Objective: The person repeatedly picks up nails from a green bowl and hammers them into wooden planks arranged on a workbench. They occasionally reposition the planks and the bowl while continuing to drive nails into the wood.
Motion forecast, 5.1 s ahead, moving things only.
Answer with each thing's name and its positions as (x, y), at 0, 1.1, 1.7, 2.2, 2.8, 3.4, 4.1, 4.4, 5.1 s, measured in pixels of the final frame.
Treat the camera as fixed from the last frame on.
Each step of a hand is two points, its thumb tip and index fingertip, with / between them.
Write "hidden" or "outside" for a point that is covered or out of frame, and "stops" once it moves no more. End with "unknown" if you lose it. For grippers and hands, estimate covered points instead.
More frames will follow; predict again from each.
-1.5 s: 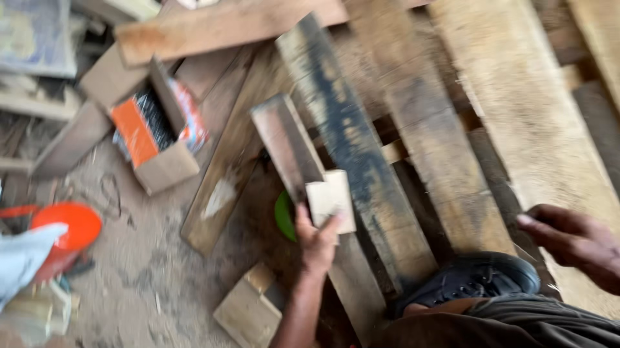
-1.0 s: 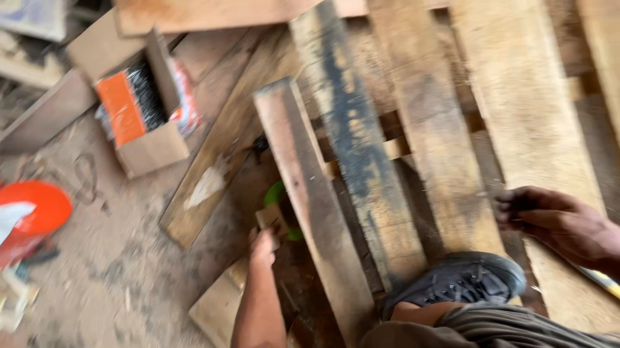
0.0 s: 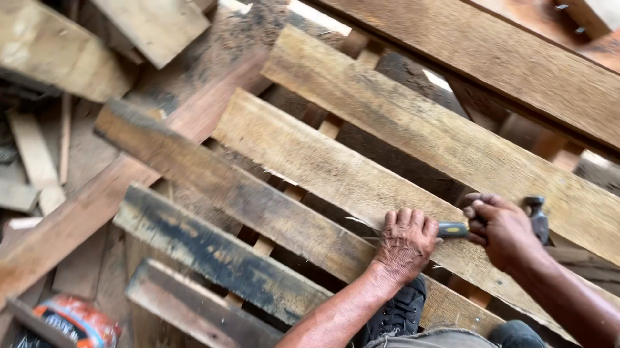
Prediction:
yellow-handled claw hammer: (480, 230) (327, 157) (321, 173) (302, 264) (299, 292) (308, 298) stops
small bunch of steel nails: (472, 213) (359, 194) (356, 212) (351, 269) (337, 280) (307, 324) (307, 302) (304, 300) (292, 321)
left hand: (438, 234)/(426, 224) (325, 197)/(308, 204) (343, 212)/(329, 229) (326, 310)/(316, 331) (330, 322)/(328, 330) (314, 345)/(322, 345) (308, 319)/(317, 317) (311, 314)/(318, 312) (298, 330)/(309, 333)
right hand: (472, 202)/(464, 200) (355, 198)/(354, 199) (348, 211)/(357, 218) (361, 276)/(346, 265) (335, 286)/(321, 269) (314, 324)/(301, 314) (308, 295)/(297, 284) (305, 295)/(296, 287) (295, 315)/(288, 313)

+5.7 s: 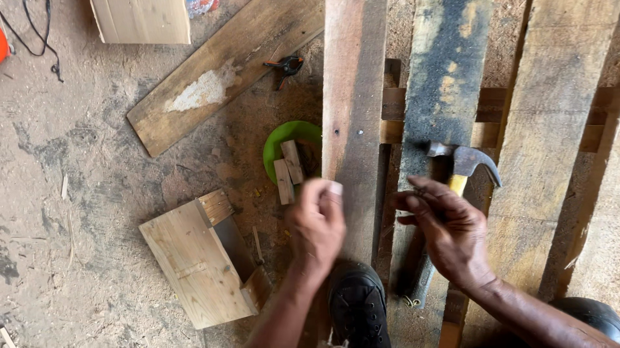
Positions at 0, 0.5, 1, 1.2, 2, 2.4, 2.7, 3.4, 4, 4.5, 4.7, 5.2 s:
yellow-handled claw hammer: (451, 198) (451, 198) (451, 198) (451, 198) (451, 198) (451, 198) (451, 198) (433, 201) (396, 230) (360, 218) (373, 191) (386, 188)
green bowl of nails: (296, 156) (296, 156) (296, 156) (296, 156) (267, 142) (305, 94) (617, 188) outside stops
pair of small wooden blocks: (288, 171) (288, 157) (259, 199) (262, 200) (272, 208) stops
small bunch of steel nails: (411, 194) (310, 212) (312, 207) (312, 208) (384, 211) (496, 207) outside outside (486, 130) (433, 126) (435, 126) (441, 128)
left hand: (332, 187)/(331, 188) (304, 168)/(275, 162) (271, 202)/(252, 209) (280, 198)/(260, 198) (248, 175)/(240, 171) (256, 142)/(241, 129) (541, 186)/(535, 178) (443, 228)/(425, 230) (406, 265)/(405, 267) (354, 261)/(348, 252) (364, 245)/(361, 229) (379, 237)/(369, 227)
right hand: (410, 203)/(409, 181) (316, 213)/(304, 207) (319, 210)/(310, 205) (319, 210)/(310, 205) (391, 217)/(382, 208) (504, 220)/(488, 198) outside outside (483, 137)/(483, 131) (426, 127)/(426, 119) stops

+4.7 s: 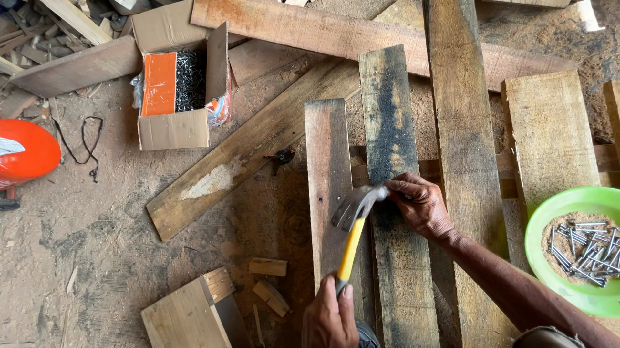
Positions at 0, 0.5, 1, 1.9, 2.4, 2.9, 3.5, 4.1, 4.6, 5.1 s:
yellow-handled claw hammer: (352, 244) (360, 238) (365, 226) (362, 227) (359, 222) (354, 224) (345, 222) (397, 228) (399, 220) (392, 224)
small bunch of steel nails: (389, 189) (395, 191) (452, 208) (465, 193) (464, 198) (439, 185) (426, 189) (432, 195) (448, 213) (496, 276)
left hand: (347, 289)/(345, 277) (357, 277)/(349, 271) (358, 271)/(351, 274) (350, 270)/(344, 269) (349, 262)/(344, 264) (347, 265)/(337, 277) (348, 269)/(338, 278) (379, 275)/(364, 282) (390, 277)/(375, 269) (391, 289)/(366, 275)
right hand: (386, 191)/(382, 187) (386, 194)/(382, 185) (452, 205)/(445, 207) (464, 194)/(456, 184) (465, 190)/(466, 196) (429, 190)/(429, 184) (418, 194)/(416, 184) (418, 194)/(410, 189) (445, 210)/(443, 216) (498, 281)/(483, 274)

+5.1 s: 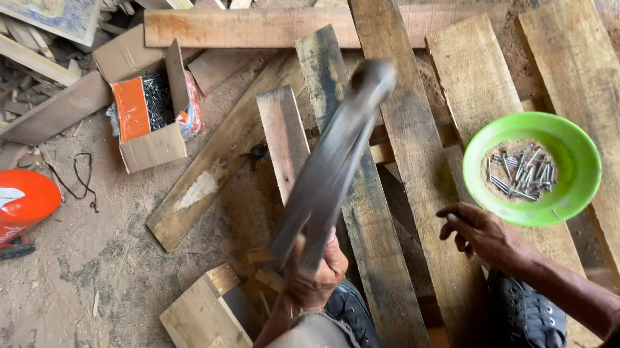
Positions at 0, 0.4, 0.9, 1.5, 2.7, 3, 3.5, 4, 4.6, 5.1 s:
yellow-handled claw hammer: (325, 184) (345, 172) (334, 197) (335, 186) (385, 176) (388, 175) (385, 173) (388, 195) (382, 176) (380, 183)
small bunch of steel nails: (448, 215) (436, 231) (435, 220) (426, 187) (413, 149) (419, 149) hidden hidden hidden hidden
left hand: (330, 237)/(311, 231) (340, 220)/(329, 215) (336, 239)/(313, 239) (332, 227)/(326, 233) (370, 218)/(361, 224) (372, 213)/(360, 212) (372, 213)/(361, 222) (372, 229)/(364, 220) (373, 217)/(362, 225) (371, 218)/(362, 218)
right hand: (449, 219)/(438, 216) (436, 227)/(430, 241) (436, 219)/(430, 225) (425, 189)/(422, 186) (411, 152)/(404, 145) (417, 155)/(410, 151) (414, 215)/(411, 198) (419, 212)/(414, 197) (493, 169)/(503, 174) (504, 163)/(508, 167)

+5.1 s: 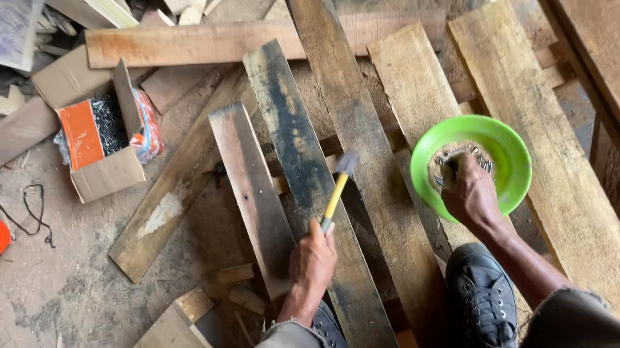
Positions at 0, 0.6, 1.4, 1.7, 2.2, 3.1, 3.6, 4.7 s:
yellow-handled claw hammer: (336, 194) (328, 190) (329, 190) (329, 189) (337, 192) (371, 182) (360, 181) (372, 190)
steel nail: hidden (404, 185) (427, 161) (413, 161) (399, 142) (382, 144) hidden hidden
left hand: (330, 231)/(321, 231) (330, 227)/(321, 237) (330, 227)/(321, 238) (331, 230)/(321, 240) (333, 228)/(327, 234) (355, 221)/(341, 223) (342, 218)/(332, 219) (350, 223)/(347, 227)
right hand: (447, 167)/(451, 170) (399, 188)/(403, 192) (428, 168)/(429, 152) (417, 163)/(410, 151) (390, 146)/(388, 142) (382, 157)/(385, 144) (387, 210)/(386, 207) (497, 167)/(510, 156)

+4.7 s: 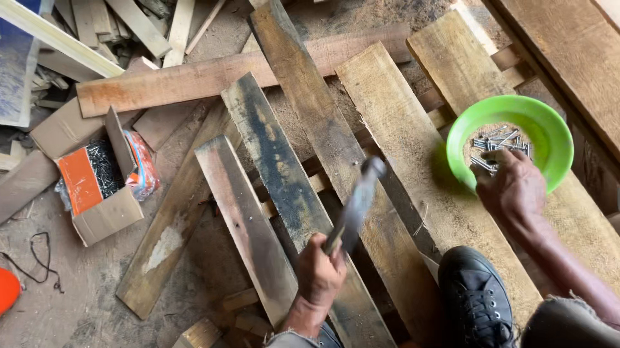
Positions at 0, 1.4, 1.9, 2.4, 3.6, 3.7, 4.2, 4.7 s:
yellow-handled claw hammer: (353, 208) (332, 224) (352, 184) (362, 173) (366, 169) (366, 162) (375, 155) (379, 161)
steel nail: hidden (483, 146) (405, 140) (398, 141) hidden hidden hidden hidden
left hand: (335, 242)/(332, 247) (336, 265)/(325, 277) (352, 230)/(346, 243) (360, 216)/(349, 228) (353, 208)/(346, 217) (358, 207)/(346, 207) (364, 203)/(354, 208) (366, 205)/(357, 210)
right hand: (472, 170)/(483, 157) (486, 155)/(478, 148) (402, 145)/(399, 136) (396, 143)/(394, 139) (470, 166)/(483, 169) (476, 164)/(495, 175) (504, 151)/(488, 150) (487, 170)/(500, 163)

